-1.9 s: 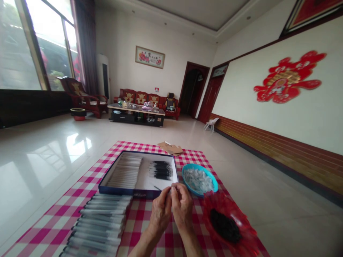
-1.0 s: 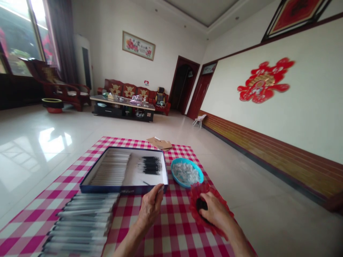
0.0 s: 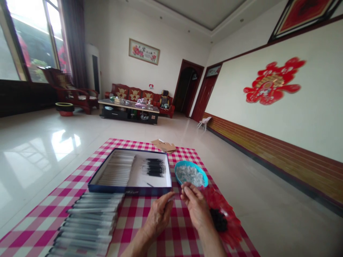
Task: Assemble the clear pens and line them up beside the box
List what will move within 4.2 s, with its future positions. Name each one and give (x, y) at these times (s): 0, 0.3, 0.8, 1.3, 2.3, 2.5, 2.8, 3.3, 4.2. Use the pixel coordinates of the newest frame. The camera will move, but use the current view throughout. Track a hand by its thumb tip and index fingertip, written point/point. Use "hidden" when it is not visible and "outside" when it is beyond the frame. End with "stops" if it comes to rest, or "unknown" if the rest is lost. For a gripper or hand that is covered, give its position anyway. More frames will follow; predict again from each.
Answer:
small black end plug: (182, 187) (174, 190) (172, 193) (171, 193) hidden hidden hidden hidden hidden
left hand: (171, 203)/(176, 194) (169, 199)/(173, 192) (169, 199)/(173, 195) (169, 199)/(172, 197) (168, 200)/(169, 206) (167, 200)/(167, 205) stops
right hand: (186, 187)/(186, 184) (179, 188)/(180, 185) (175, 191)/(176, 188) (173, 192)/(175, 190) (175, 195)/(172, 193) (175, 195)/(172, 193) (173, 197)/(171, 197) (173, 197)/(170, 197) (173, 195)/(170, 201)

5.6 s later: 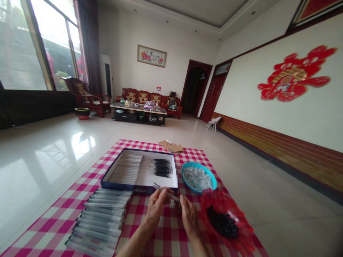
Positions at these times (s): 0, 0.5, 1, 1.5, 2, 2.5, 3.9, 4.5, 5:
left hand: (167, 190)/(170, 190) (168, 190)/(168, 181) (172, 198)/(176, 188) (174, 198)/(176, 192) (173, 192)/(176, 194) (176, 194)/(176, 202) (177, 196)/(180, 207) (171, 203)/(176, 194) (170, 206)/(175, 195)
right hand: (182, 196)/(177, 204) (182, 195)/(176, 205) (195, 177)/(192, 175) (215, 176)/(211, 175) (206, 179)/(202, 178) (193, 180)/(194, 179) (181, 188)/(179, 184) (179, 191)/(179, 188) (178, 193)/(178, 191)

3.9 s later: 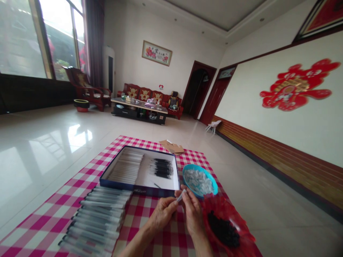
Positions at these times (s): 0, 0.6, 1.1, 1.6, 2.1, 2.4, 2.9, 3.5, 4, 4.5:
clear pen barrel: (177, 201) (176, 200) (175, 201) (174, 206) (123, 194) (119, 191) stops
clear pen cap: (183, 193) (180, 197) (178, 197) (159, 196) (135, 194) (127, 192) stops
left hand: (179, 200)/(182, 211) (172, 206)/(177, 197) (171, 209)/(175, 197) (173, 215)/(176, 205) (126, 195)/(128, 196) (111, 195)/(117, 192) (111, 212)/(119, 193) (109, 215)/(118, 195) (97, 203)/(100, 187) (108, 217)/(116, 198)
right hand: (184, 192)/(182, 187) (182, 194)/(181, 190) (180, 196)/(179, 194) (181, 203)/(180, 201) (184, 214)/(179, 207) (181, 216)/(177, 208) stops

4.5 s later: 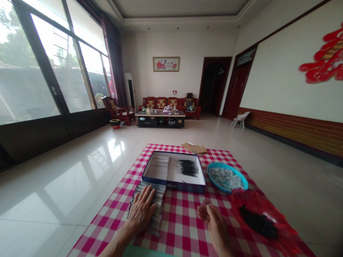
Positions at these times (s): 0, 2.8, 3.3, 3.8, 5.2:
clear pen barrel: hidden hidden hidden (166, 161) (197, 192)
left hand: (152, 204)/(155, 191) (157, 177)/(159, 178) (162, 165)/(162, 167) (167, 162)/(167, 163) (195, 197)/(197, 191)

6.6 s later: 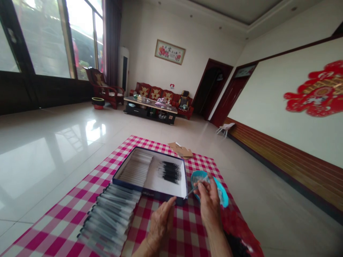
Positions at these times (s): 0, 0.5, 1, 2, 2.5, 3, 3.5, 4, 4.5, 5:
clear pen barrel: (175, 200) (178, 210) (180, 213) (180, 212) (180, 208) (180, 213) stops
black ink refill: (193, 191) (192, 201) (185, 211) hidden hidden hidden hidden hidden hidden hidden
small black end plug: hidden hidden hidden hidden (207, 214) (185, 207) (185, 211) (181, 212) (185, 212) hidden
left hand: (171, 208)/(176, 198) (176, 214)/(181, 206) (178, 216)/(183, 208) (178, 217)/(183, 211) (176, 216)/(182, 206) (177, 216)/(182, 209) (180, 219)/(186, 209) (177, 215)/(180, 210) (180, 218)/(184, 213) (179, 219)/(183, 215)
right hand: (200, 183)/(207, 174) (201, 196)/(207, 187) (192, 210)/(189, 206) (220, 228)/(217, 230) (211, 214)/(210, 212) (187, 210)/(185, 205) (188, 212)/(184, 209) (183, 216)/(181, 210) (188, 215)/(186, 209) (185, 216)/(184, 212)

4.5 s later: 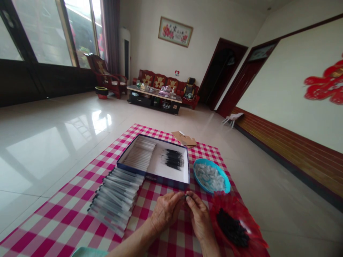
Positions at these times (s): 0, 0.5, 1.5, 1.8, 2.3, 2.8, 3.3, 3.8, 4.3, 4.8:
clear pen barrel: (184, 196) (182, 197) (169, 197) (170, 197) (170, 197) (170, 198) (170, 197) (170, 198) (170, 198) (176, 190)
left hand: (181, 200)/(186, 196) (181, 201)/(185, 198) (180, 201)/(181, 203) (180, 203)/(182, 204) (178, 201)/(181, 202) (179, 204)/(182, 206) (179, 202)/(182, 203) (179, 202)/(181, 204) (179, 204)/(181, 206) (176, 192)/(177, 195)
right hand: (189, 198)/(188, 193) (186, 199)/(185, 195) (188, 198)/(184, 201) (189, 196)/(185, 203) (187, 200)/(184, 199) (188, 199)/(185, 206) (189, 200)/(185, 201) (188, 200)/(185, 202) (187, 199)/(183, 206) (195, 196)/(187, 203)

